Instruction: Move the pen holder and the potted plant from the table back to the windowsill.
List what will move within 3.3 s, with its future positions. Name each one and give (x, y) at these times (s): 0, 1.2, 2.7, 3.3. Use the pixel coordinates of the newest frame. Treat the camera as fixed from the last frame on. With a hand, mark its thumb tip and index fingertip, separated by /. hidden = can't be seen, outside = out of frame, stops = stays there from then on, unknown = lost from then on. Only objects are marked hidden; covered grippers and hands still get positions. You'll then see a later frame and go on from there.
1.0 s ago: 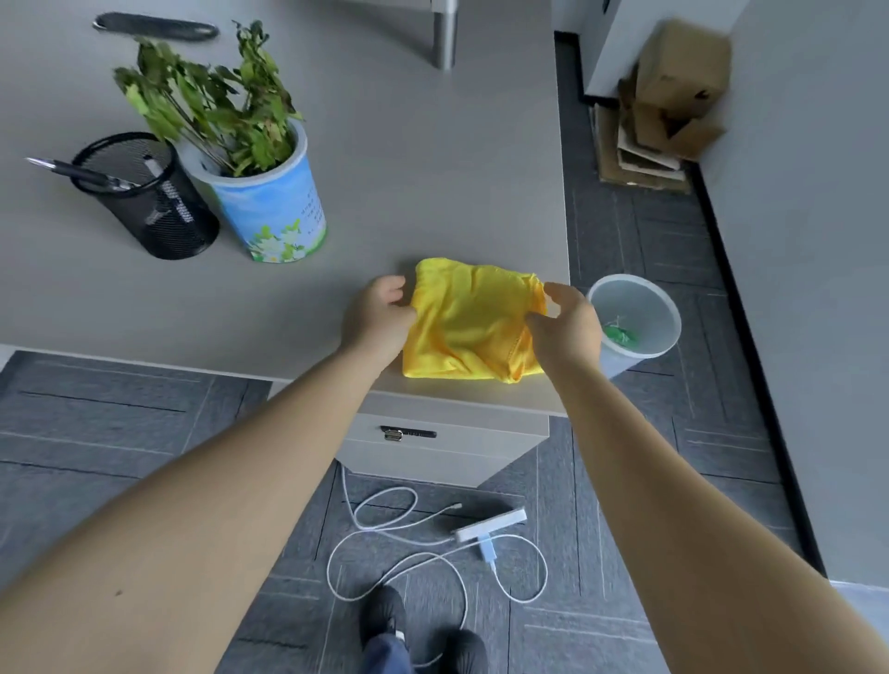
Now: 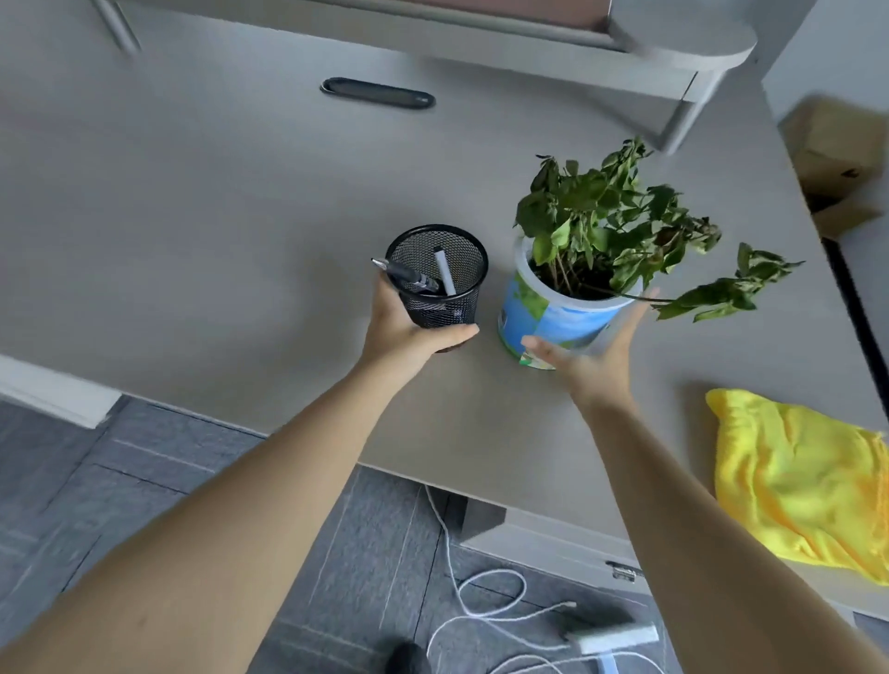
black mesh pen holder: (436, 285) outside hidden hidden
green plant in blue pot: (572, 285) outside hidden hidden
left hand: (476, 332)/(433, 275) outside unknown
right hand: (509, 337)/(611, 267) outside unknown

